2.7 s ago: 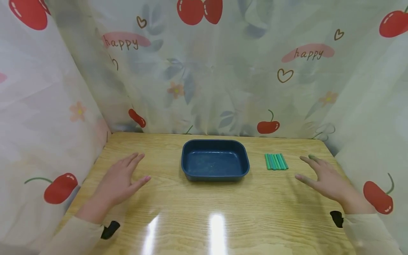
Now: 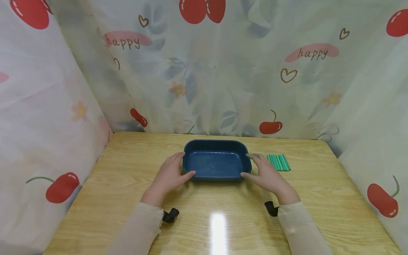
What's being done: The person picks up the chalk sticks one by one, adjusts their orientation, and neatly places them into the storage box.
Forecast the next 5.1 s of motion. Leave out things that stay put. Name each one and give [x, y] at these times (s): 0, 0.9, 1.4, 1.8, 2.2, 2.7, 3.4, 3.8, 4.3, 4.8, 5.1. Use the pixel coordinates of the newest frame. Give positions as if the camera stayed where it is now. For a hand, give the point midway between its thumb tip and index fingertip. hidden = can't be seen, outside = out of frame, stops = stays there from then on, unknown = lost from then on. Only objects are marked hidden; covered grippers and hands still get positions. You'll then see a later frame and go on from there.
right hand: [242, 162] [244, 164] [244, 164] [245, 165] [247, 162] [256, 157] [275, 151] [281, 148] [282, 150] [282, 152] [281, 154]

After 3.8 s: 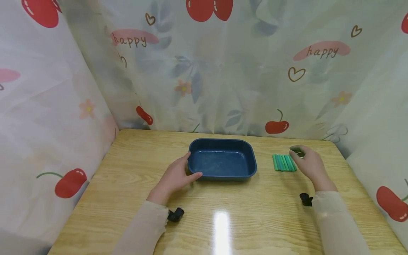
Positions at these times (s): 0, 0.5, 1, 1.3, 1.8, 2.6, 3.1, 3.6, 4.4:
right hand: [287, 148] [288, 150] [288, 153] [287, 154] [288, 156] [291, 160] [291, 159] [290, 157] [283, 148]

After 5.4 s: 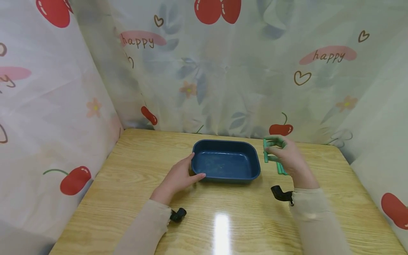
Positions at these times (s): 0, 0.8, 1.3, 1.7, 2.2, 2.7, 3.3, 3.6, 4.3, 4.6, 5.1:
green chalk stick: [265, 151] [235, 148] [216, 151] [209, 152] [207, 158] [206, 163] [199, 163] stops
right hand: [263, 142] [233, 140] [216, 143] [209, 146] [207, 152] [206, 155] [207, 152] [208, 151] [221, 153] [231, 153] [250, 154]

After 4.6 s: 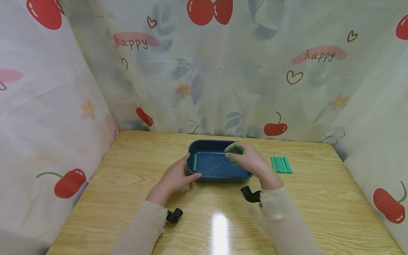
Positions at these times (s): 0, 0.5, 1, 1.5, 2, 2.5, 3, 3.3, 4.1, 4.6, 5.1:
right hand: [225, 153] [244, 153] [269, 152] [283, 150] [285, 151] [285, 154] [284, 156] [284, 158] [287, 162] stops

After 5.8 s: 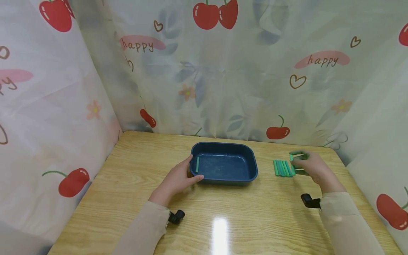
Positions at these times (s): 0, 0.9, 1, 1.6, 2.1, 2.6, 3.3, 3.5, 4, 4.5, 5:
green chalk stick: [293, 165] [275, 151] [271, 150] [254, 145] [237, 142] [221, 146] [209, 156] [207, 158] [204, 162] [204, 164] [200, 164]
right hand: [286, 156] [269, 142] [267, 141] [250, 137] [235, 135] [219, 138] [208, 149] [206, 152] [204, 155] stops

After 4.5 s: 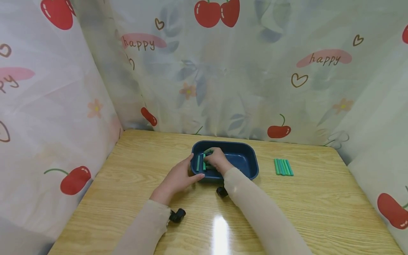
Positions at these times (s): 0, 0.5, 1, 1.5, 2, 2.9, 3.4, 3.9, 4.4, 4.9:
right hand: [204, 155] [204, 154] [205, 152] [208, 150] [217, 149] [238, 149] [258, 145] [271, 147] [282, 148] [287, 150]

